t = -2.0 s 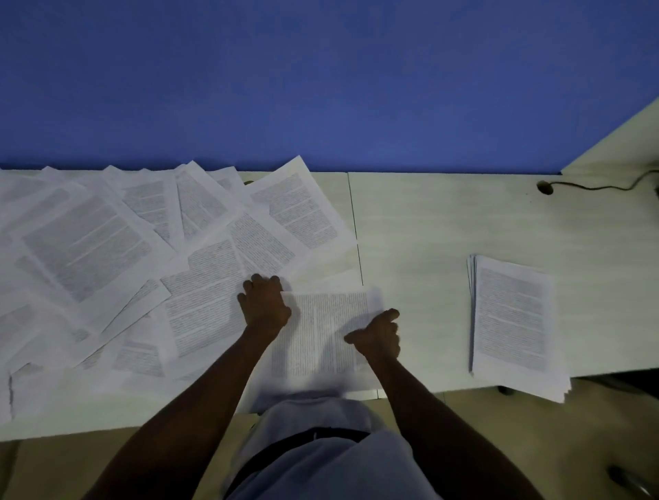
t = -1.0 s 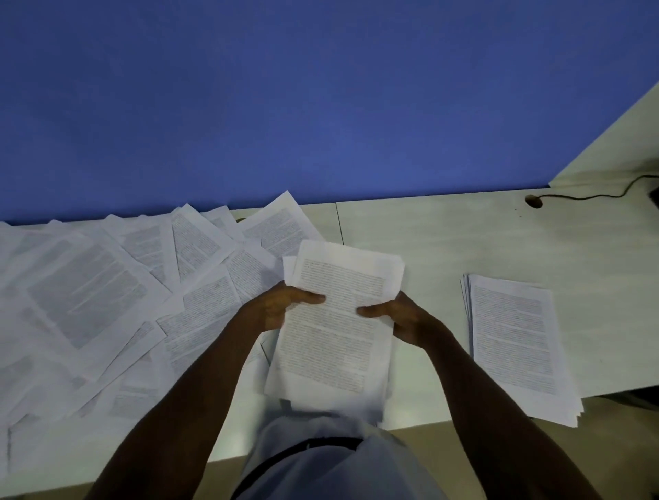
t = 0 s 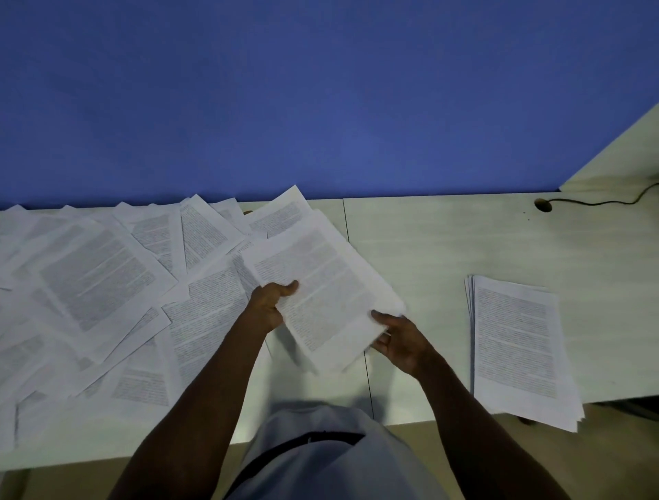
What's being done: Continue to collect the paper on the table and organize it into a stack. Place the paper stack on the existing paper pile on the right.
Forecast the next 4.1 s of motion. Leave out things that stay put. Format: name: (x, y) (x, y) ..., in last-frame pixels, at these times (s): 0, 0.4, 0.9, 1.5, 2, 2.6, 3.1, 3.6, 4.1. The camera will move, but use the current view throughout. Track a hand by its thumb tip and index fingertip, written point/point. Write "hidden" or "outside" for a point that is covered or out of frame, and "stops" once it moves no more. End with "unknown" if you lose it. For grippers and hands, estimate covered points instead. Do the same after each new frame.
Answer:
first bundle of printed sheets: (321, 289) (331, 301) (356, 305) (488, 319) (545, 348) (522, 342) hidden hidden hidden
left hand: (303, 288)/(299, 283) (264, 267)/(270, 266) (306, 295)/(311, 292) (448, 321)/(437, 307) (507, 351)/(482, 335) (327, 307)/(319, 307) (197, 322)/(146, 340) (198, 307)/(161, 329) (228, 291)/(202, 295)
right hand: (366, 318)/(364, 307) (364, 337)/(364, 316) (378, 327)/(379, 311) (520, 357)/(527, 354) (571, 392)/(587, 396) (367, 303)/(369, 298) (231, 308)/(280, 261) (232, 280)/(265, 257) (225, 275)/(242, 266)

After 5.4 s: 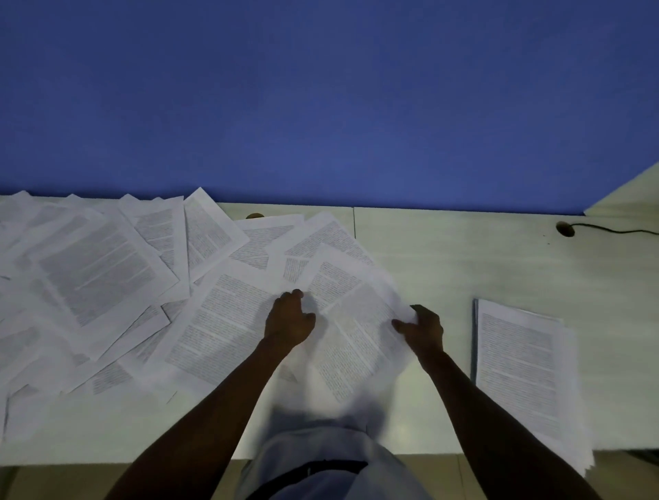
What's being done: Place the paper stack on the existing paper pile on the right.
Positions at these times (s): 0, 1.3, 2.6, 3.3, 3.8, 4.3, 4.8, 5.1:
second bundle of printed sheets: (345, 325) (333, 325) (337, 329) (340, 331) (352, 339) (339, 333) (335, 330) (331, 324)
left hand: (315, 315)/(299, 297) (260, 306)/(196, 298) (353, 349)/(371, 326) (318, 324)/(304, 305) (329, 328)/(319, 323) (311, 332)/(315, 321) (330, 305)/(328, 273) (349, 297)/(340, 279)
right hand: (391, 327)/(402, 317) (361, 313)/(389, 315) (378, 336)/(377, 343) (354, 341)/(359, 326) (374, 336)/(388, 333) (370, 320)/(382, 325) (366, 332)/(375, 322) (378, 312)/(367, 304)

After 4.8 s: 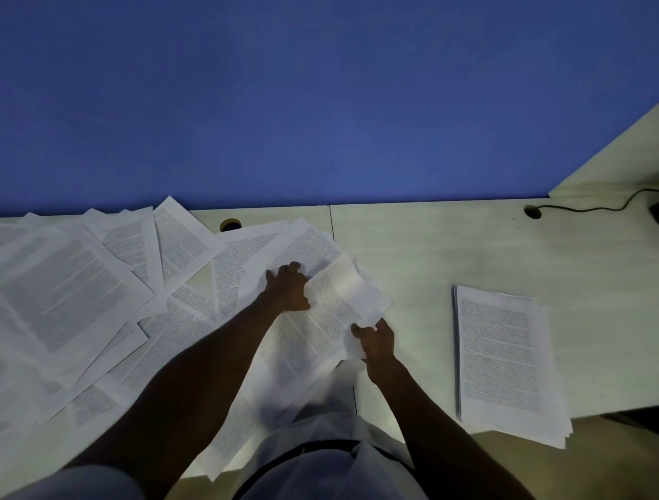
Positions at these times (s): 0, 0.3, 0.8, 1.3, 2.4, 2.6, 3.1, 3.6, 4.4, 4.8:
second bundle of printed sheets: (319, 330) (315, 326) (306, 317) (308, 339) (306, 327) (363, 297) (485, 350) (490, 363) (494, 356) (496, 352)
left hand: (313, 305)/(308, 274) (330, 295)/(320, 279) (296, 300)/(292, 280) (289, 315)/(286, 303) (264, 322)/(269, 312) (312, 316)/(317, 309) (478, 356)/(476, 337) (477, 359)/(457, 355) (362, 349)/(353, 352) (326, 353)/(320, 347)
right hand: (350, 329)/(359, 318) (360, 308)/(349, 301) (336, 288)/(327, 292) (332, 324)/(332, 312) (344, 340)/(344, 323) (384, 328)/(387, 315) (511, 388)/(517, 382) (545, 430)/(575, 439) (490, 432)/(524, 443) (427, 391)/(438, 385)

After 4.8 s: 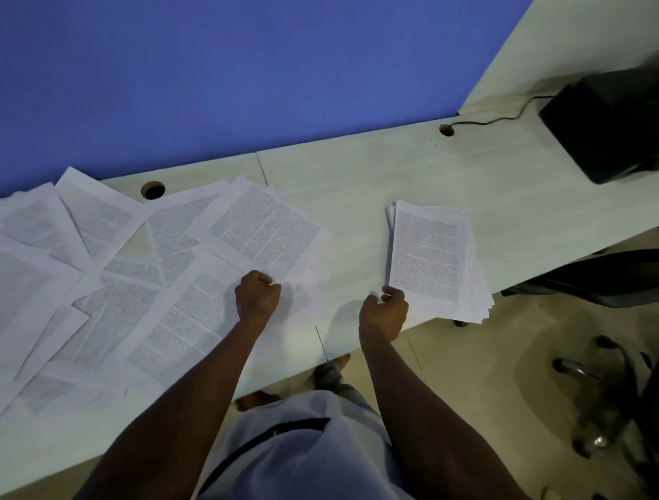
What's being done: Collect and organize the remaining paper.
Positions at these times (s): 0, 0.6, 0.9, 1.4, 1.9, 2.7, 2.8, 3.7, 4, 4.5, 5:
third bundle of printed sheets: hidden (236, 290) (242, 296) (227, 270) (246, 273) (250, 267) (242, 254) (216, 234) (188, 244) (206, 257) (212, 290)
left hand: (279, 287)/(272, 284) (209, 315)/(149, 310) (201, 296)/(165, 311) (183, 289)/(182, 293) (212, 284)/(195, 283) (246, 276)/(227, 266) (234, 270)/(221, 255) (198, 239)/(186, 244) (169, 258)/(161, 258) (148, 285)/(161, 284) (171, 325)/(175, 312)
right hand: (374, 297)/(383, 290) (273, 296)/(276, 257) (255, 286)/(267, 282) (273, 282)/(317, 242) (286, 266)/(313, 251) (259, 266)/(295, 262) (260, 252)/(300, 249) (225, 237)/(244, 229) (225, 242)/(233, 235) (253, 273)/(252, 258) (266, 282)/(263, 275)

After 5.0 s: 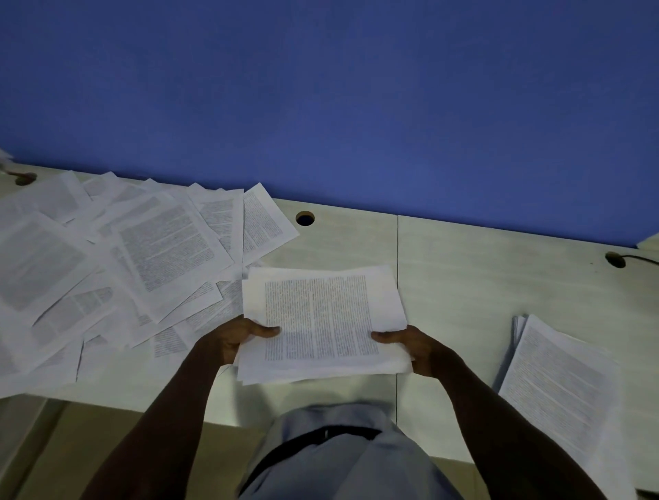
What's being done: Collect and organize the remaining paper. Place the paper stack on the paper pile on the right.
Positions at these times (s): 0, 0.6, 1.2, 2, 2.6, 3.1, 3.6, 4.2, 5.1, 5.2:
thick pile of printed paper: (566, 404) (566, 404) (566, 404) (566, 404) (566, 408) (488, 356) (337, 346) (345, 329) stops
third bundle of printed sheets: (321, 323) (330, 333) (363, 309) (551, 393) hidden hidden hidden hidden hidden hidden
left hand: (279, 338)/(283, 327) (292, 340)/(293, 325) (343, 323)/(336, 314) (523, 373)/(503, 360) (547, 385)/(521, 374) (467, 349)/(466, 330) (316, 355)/(306, 332) (247, 349)/(240, 353) (141, 306)/(132, 307) (137, 294)/(131, 298)
right hand: (371, 339)/(367, 330) (383, 317)/(377, 312) (408, 327)/(397, 325) (592, 417)/(605, 434) (575, 413)/(614, 441) (521, 372)/(519, 362) (360, 351)/(369, 338) (290, 325)/(289, 304) (211, 271)/(222, 256) (198, 260)/(211, 246)

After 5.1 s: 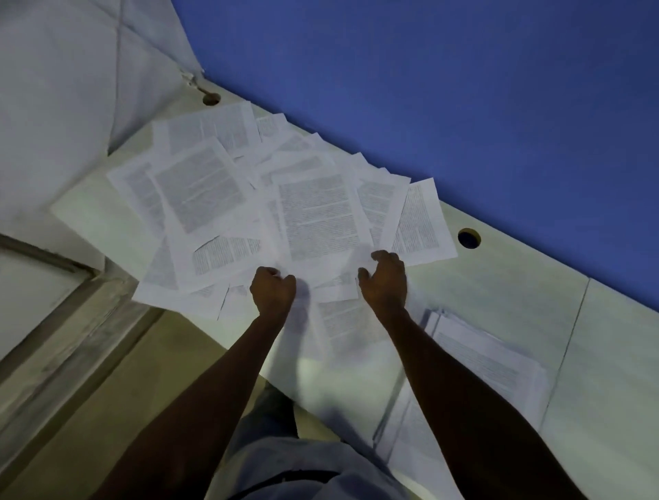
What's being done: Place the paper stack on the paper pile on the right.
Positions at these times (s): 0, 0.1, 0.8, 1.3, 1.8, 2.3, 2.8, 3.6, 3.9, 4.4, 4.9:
fourth bundle of printed sheets: (317, 219) (317, 219) (311, 212) (303, 201) (289, 185) (307, 189) (340, 229) (317, 233) (319, 231) (303, 212) (307, 248)
left hand: (289, 281)/(280, 277) (287, 265)/(279, 265) (288, 201)/(268, 211) (274, 205)/(267, 207) (283, 190)/(276, 209) (287, 195)/(286, 184) (317, 219)/(308, 200) (296, 223)/(284, 219) (299, 218)/(293, 201) (296, 213)/(290, 206) (244, 190)/(252, 201)
right hand: (361, 270)/(374, 256) (350, 252)/(365, 239) (319, 227)/(333, 211) (320, 203)/(344, 197) (296, 176)/(324, 149) (329, 178)/(344, 181) (342, 217)/(387, 223) (318, 232)/(354, 225) (328, 234)/(337, 226) (328, 252)/(333, 251) (335, 293)/(348, 291)

